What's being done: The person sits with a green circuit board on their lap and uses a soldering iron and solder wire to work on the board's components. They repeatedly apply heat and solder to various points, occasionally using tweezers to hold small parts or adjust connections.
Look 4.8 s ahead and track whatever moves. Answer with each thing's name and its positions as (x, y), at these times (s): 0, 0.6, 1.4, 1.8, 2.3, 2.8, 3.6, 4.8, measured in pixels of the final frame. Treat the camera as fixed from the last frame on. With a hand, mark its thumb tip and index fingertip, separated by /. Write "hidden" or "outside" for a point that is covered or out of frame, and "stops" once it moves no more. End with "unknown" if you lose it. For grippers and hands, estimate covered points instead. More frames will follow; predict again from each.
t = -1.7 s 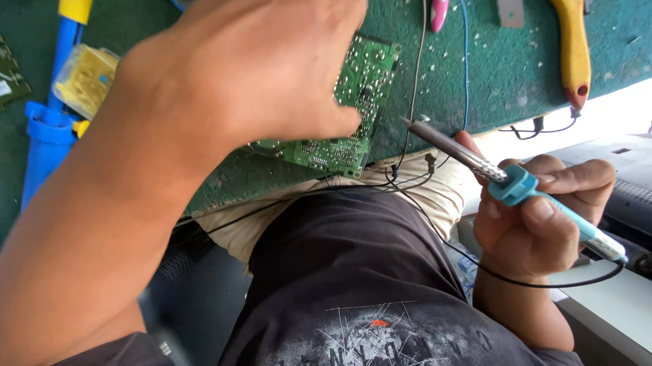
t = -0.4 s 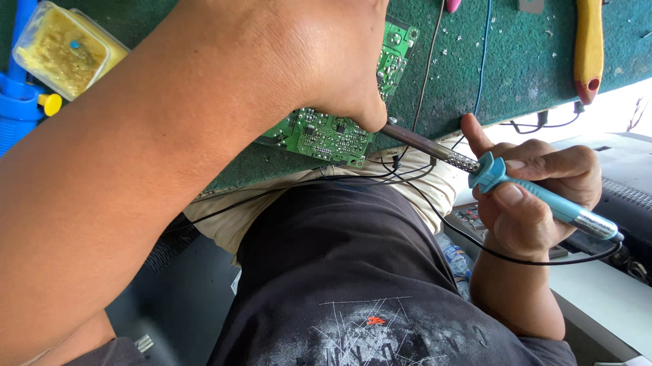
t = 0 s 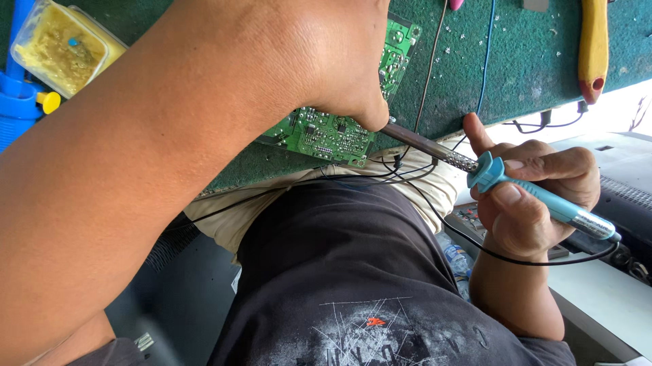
green circuit board: (331, 112) (331, 111) (330, 113) (324, 113) (326, 112) (335, 82) (294, 85) (301, 352)
soldering iron with light blue handle: (489, 173) (489, 171) (491, 171) (514, 181) (623, 201) outside (460, 9) hidden
left hand: (329, 79)/(316, 41) (329, 89)/(318, 50) (372, 93)/(360, 24) (370, 113)/(356, 28) (376, 121)/outside (365, 104)/outside (265, 155)/(191, 91) (128, 365)/outside
right hand: (505, 184)/(526, 178) (504, 182)/(523, 176) (507, 181)/(527, 176) (534, 193)/(553, 189) (640, 233)/(648, 211) outside/(635, 231) (418, 57)/(438, 46) unknown

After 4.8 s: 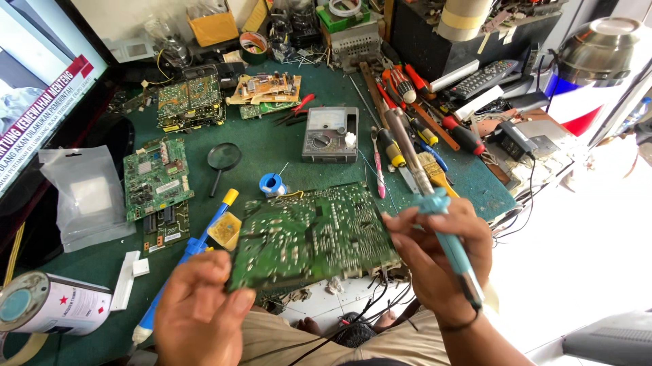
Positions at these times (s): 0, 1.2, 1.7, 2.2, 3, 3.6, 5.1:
green circuit board: (311, 236) (320, 300) (308, 256) (315, 234) (317, 226) (312, 216) (328, 239)
soldering iron with light blue handle: (434, 205) (491, 279) (437, 244) (397, 235) (390, 230) (378, 198) (419, 261)
left hand: (250, 296)/(222, 279) outside/(189, 355) (238, 321)/(215, 296) (269, 240)/(264, 225) (327, 267)/(317, 250) (349, 258)/(332, 239) (340, 233)/(323, 215)
right hand: (395, 241)/(434, 226) (429, 314)/(502, 320) (394, 277)/(439, 271) (383, 259)/(398, 247) (372, 248)/(387, 242) (364, 213)/(371, 207) (428, 262)/(432, 260)

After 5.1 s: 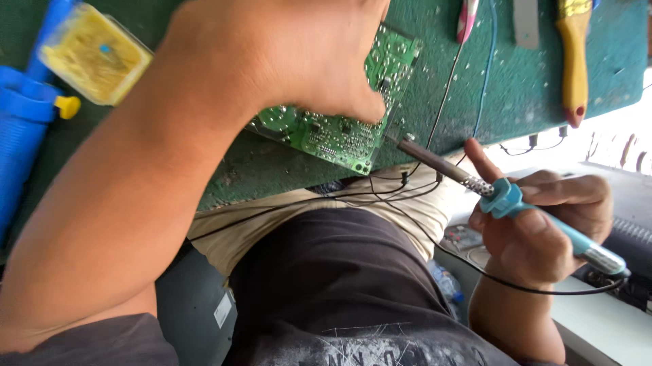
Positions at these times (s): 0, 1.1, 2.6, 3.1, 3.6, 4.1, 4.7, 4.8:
green circuit board: (341, 112) (361, 101) (360, 99) (350, 95) (345, 95) (346, 91) (328, 138) (328, 137)
soldering iron with light blue handle: (503, 198) (492, 175) (529, 188) (618, 247) (576, 213) (568, 208) (562, 213) (559, 205)
left hand: (367, 107)/(337, 55) (369, 127)/(345, 60) (364, 118)/(352, 40) (369, 129)/(358, 12) (368, 126)/(358, 20) (366, 125)/(358, 20) (389, 107)/(405, 68) (409, 102)/(405, 74)
right hand: (528, 213)/(529, 206) (511, 186)/(504, 173) (555, 201)/(560, 198) (621, 243)/(602, 224) (607, 238)/(602, 229) (599, 229)/(600, 224) (593, 227)/(589, 229) (592, 213)/(578, 228)

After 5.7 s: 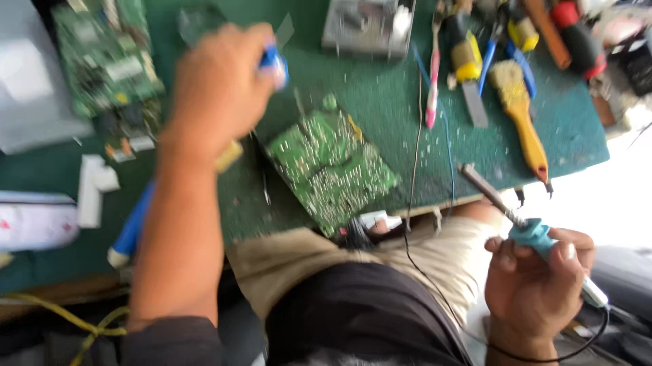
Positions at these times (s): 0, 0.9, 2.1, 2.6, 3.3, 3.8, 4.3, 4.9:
soldering iron with light blue handle: (533, 236) (450, 232) (425, 272) (416, 270) (414, 270) (440, 270) (577, 263) (497, 217)
blue spool of solder wire: (273, 67) (314, 250) (300, 238) (301, 239) (304, 239) (298, 237) (259, 227) (231, 210)
left hand: (279, 79)/(272, 49) (349, 249)/(335, 226) (325, 220)/(306, 207) (324, 220)/(305, 208) (325, 220)/(307, 207) (323, 219)/(303, 207) (292, 212)/(267, 198) (263, 192)/(237, 184)
right hand: (564, 250)/(556, 243) (439, 264)/(453, 257) (438, 295)/(435, 273) (429, 293)/(427, 270) (425, 293)/(425, 270) (456, 292)/(458, 271) (561, 247)/(580, 268) (522, 236)/(523, 230)

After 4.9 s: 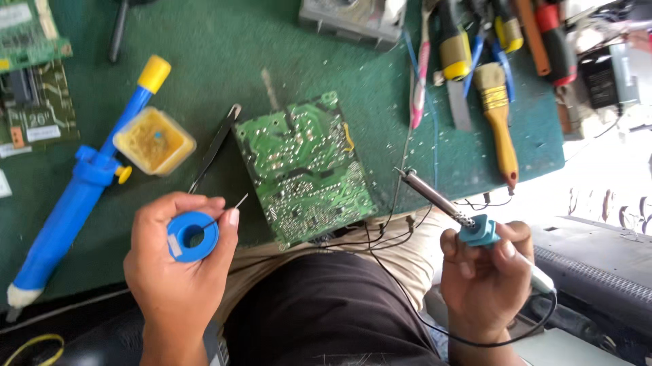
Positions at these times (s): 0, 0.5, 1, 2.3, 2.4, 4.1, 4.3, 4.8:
soldering iron with light blue handle: (479, 231) (429, 233) (380, 217) (403, 358) (406, 365) (576, 243) (523, 221) (467, 206)
blue spool of solder wire: (192, 237) (261, 259) (290, 269) outside outside (200, 266) (227, 269) (239, 229)
left hand: (230, 210)/(198, 203) (267, 276)/(260, 224) (280, 282)/(287, 234) outside/(327, 333) outside/(327, 337) (243, 260)/(207, 239) (267, 259)/(240, 237) (279, 210)/(254, 199)
right hand: (502, 250)/(504, 244) (420, 263)/(421, 254) (350, 257)/(387, 251) outside outside (538, 212)/(544, 219) (552, 239)/(541, 227) (461, 219)/(446, 234)

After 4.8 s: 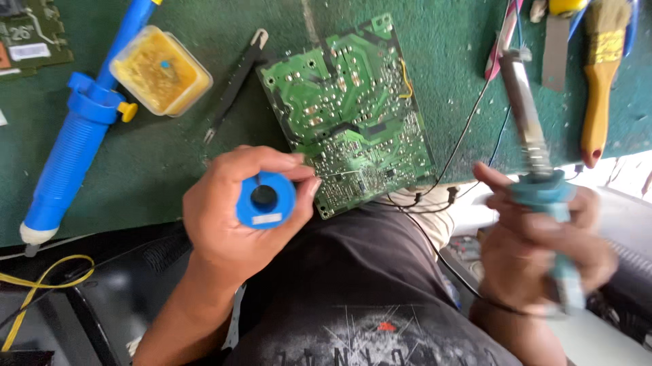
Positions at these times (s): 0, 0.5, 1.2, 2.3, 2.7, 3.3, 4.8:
green circuit board: (346, 120) (334, 108) (336, 108) (335, 105) (335, 103) (344, 106) (342, 96)
soldering iron with light blue handle: (542, 195) (530, 173) (486, 243) (468, 236) (500, 238) outside (481, 256)
blue spool of solder wire: (266, 200) (282, 191) (292, 188) (297, 187) (293, 189) (295, 193) (323, 178)
left hand: (313, 179)/(286, 167) (323, 167)/(316, 154) (328, 173)/(313, 155) (325, 173)/(316, 155) (325, 169)/(310, 155) (332, 167)/(316, 158) (353, 159)/(351, 151)
right hand: (531, 210)/(504, 222) (515, 198)/(503, 179) (504, 262)/(519, 254) (477, 256)/(495, 242) (521, 257)/(535, 251) outside/(645, 292) (490, 283)/(505, 264)

